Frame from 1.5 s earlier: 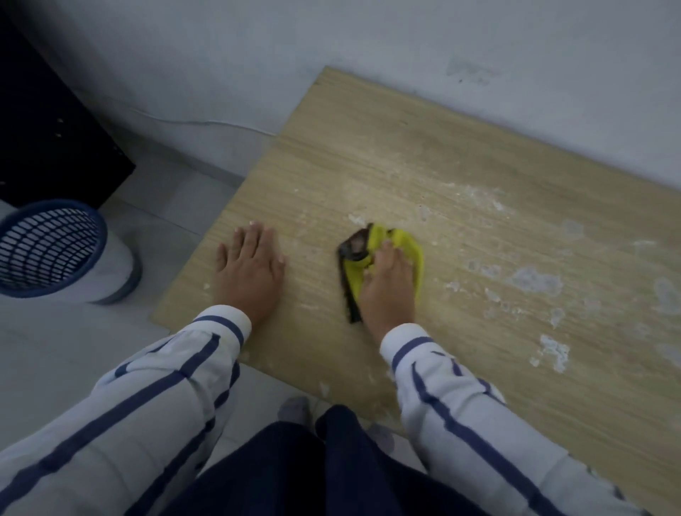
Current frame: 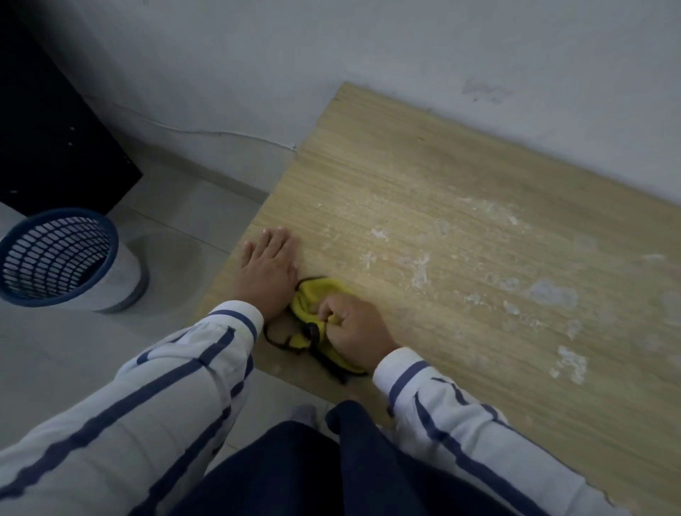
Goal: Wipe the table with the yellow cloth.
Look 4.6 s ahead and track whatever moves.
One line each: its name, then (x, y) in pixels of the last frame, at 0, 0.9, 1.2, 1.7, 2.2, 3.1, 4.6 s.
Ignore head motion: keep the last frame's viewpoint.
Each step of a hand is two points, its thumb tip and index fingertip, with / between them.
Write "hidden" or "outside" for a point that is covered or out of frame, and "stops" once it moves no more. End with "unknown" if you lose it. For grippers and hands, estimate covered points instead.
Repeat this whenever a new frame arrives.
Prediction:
yellow cloth with black trim: (319, 319) (455, 249) (553, 232) (509, 212) (505, 216) (516, 218) (407, 196)
left hand: (294, 258)/(294, 231) (412, 226)/(406, 202) (417, 224)/(406, 198) (433, 217)/(420, 192) (485, 213)/(475, 188) (544, 236)/(543, 216) (421, 225)/(424, 203)
right hand: (333, 324)/(321, 324) (474, 261)/(462, 247) (543, 243)/(541, 237) (501, 227)/(502, 208) (523, 210)/(526, 191) (556, 237)/(556, 236) (480, 235)/(489, 225)

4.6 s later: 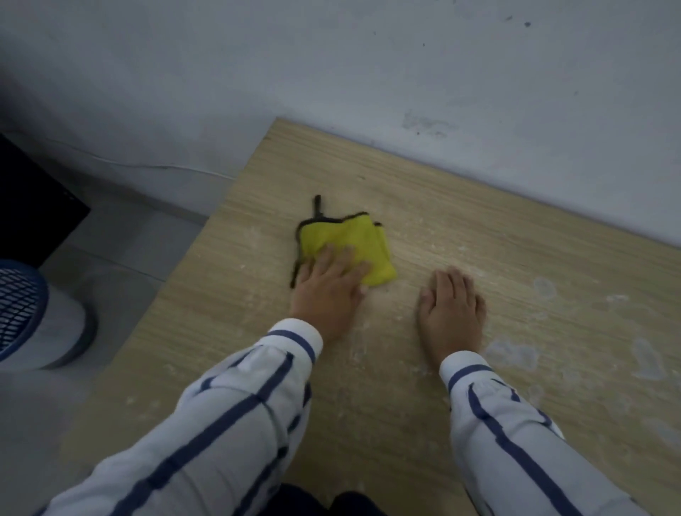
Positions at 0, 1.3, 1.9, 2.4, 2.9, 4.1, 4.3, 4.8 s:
yellow cloth with black trim: (344, 250) (168, 286) (232, 379) (281, 374) (386, 359) (573, 352) (609, 339) (609, 295)
left hand: (361, 284)/(365, 256) (187, 297)/(173, 287) (242, 412)/(245, 381) (282, 412)/(275, 394) (337, 350)/(349, 318) (481, 320)/(468, 284) (505, 314)/(491, 279) (511, 310)/(497, 276)
right hand: (429, 290)/(441, 274) (335, 312)/(349, 286) (314, 340)/(324, 311) (352, 347)/(361, 317) (365, 366)/(361, 329) (543, 345)/(546, 322) (588, 319)/(583, 309) (584, 288)/(579, 277)

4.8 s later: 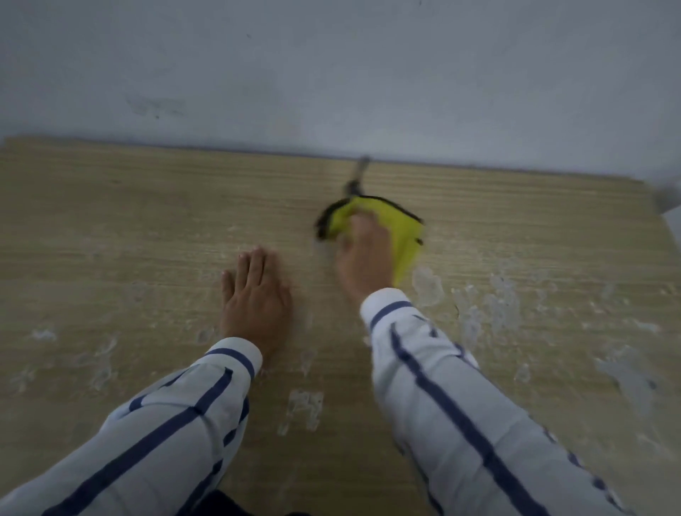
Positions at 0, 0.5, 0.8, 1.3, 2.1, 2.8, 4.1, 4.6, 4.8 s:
yellow cloth with black trim: (376, 234) (390, 275) (449, 318) (388, 385) (360, 431) (145, 430) (424, 439) (516, 401) (456, 378)
left hand: (280, 279)/(265, 248) (280, 281)/(266, 250) (271, 310)/(264, 276) (201, 367)/(203, 327) (168, 399)/(178, 359) (53, 414)/(44, 371) (212, 401)/(213, 356) (334, 366)/(326, 325) (381, 356)/(370, 317)
right hand: (346, 235)/(351, 225) (359, 274)/(367, 257) (416, 306)/(433, 294) (350, 371)/(363, 361) (321, 428)/(337, 400) (96, 471)/(110, 427) (379, 413)/(400, 408) (469, 377)/(481, 375) (421, 377)/(431, 341)

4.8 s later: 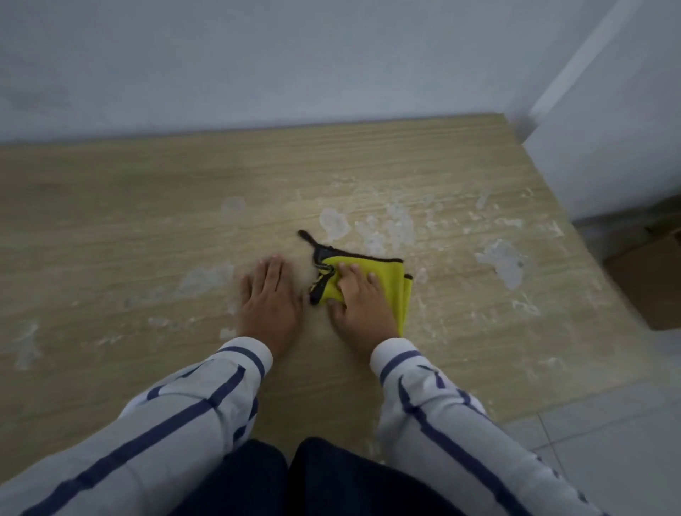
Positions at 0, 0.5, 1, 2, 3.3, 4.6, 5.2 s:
yellow cloth with black trim: (364, 289) (410, 264) (404, 227) (462, 159) (441, 233) (515, 262) (490, 305)
left hand: (296, 284)/(285, 257) (353, 261)/(337, 235) (368, 240)/(350, 217) (391, 211)/(366, 192) (372, 242)/(351, 218) (349, 280)/(328, 253) (403, 305)/(381, 278)
right hand: (333, 294)/(340, 266) (386, 276)/(384, 254) (385, 240)/(385, 216) (443, 162)/(444, 150) (428, 252)/(425, 229) (487, 258)/(496, 247) (468, 315)/(468, 289)

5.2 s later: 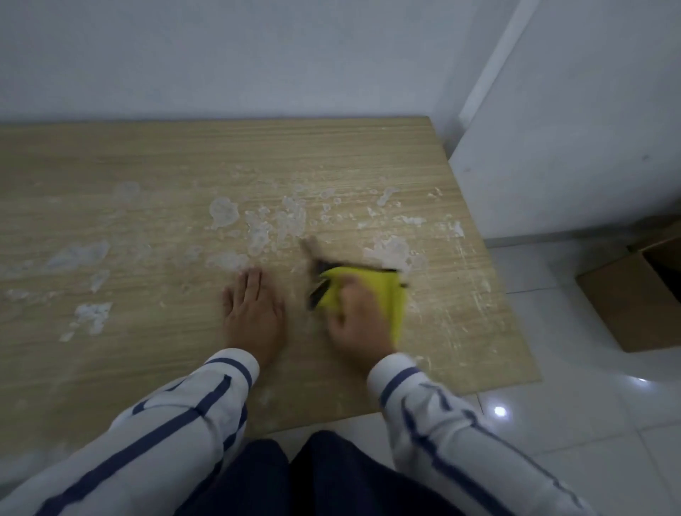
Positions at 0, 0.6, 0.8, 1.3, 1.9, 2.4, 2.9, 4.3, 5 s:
yellow cloth with black trim: (362, 298) (392, 310) (489, 271) (484, 233) (362, 267) (326, 277) (279, 336) (87, 308) (47, 344)
left hand: (275, 293)/(259, 265) (315, 289)/(300, 260) (319, 287)/(305, 259) (324, 278)/(310, 250) (306, 290)/(299, 247) (327, 315)/(340, 263) (273, 354)/(293, 330) (114, 326)/(112, 303) (45, 351)/(67, 341)
right hand: (334, 306)/(345, 282) (373, 336)/(367, 312) (464, 267)/(477, 252) (463, 237)/(470, 225) (330, 262)/(343, 269) (355, 294)/(358, 280) (364, 290)/(362, 289) (180, 279)/(198, 259) (44, 285)/(65, 265)

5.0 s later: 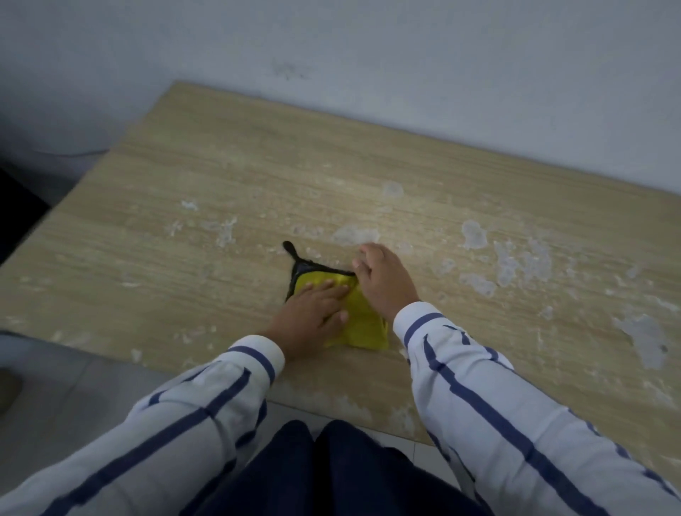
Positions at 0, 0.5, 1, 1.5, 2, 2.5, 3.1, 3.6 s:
yellow cloth with black trim: (340, 306) (319, 268) (248, 271) (182, 308) (245, 236) (307, 205) (253, 151) (214, 120)
left hand: (348, 314)/(346, 308) (265, 270)/(259, 246) (196, 248)/(196, 226) (188, 238)/(196, 238) (246, 207)/(258, 209) (287, 163)/(298, 181) (221, 134)/(241, 142) (187, 116)/(201, 100)
right hand: (356, 259)/(361, 244) (335, 275)/(339, 257) (257, 276)/(268, 262) (191, 316)/(215, 318) (240, 234)/(260, 240) (320, 186)/(318, 186) (266, 121)/(274, 126) (221, 115)/(237, 115)

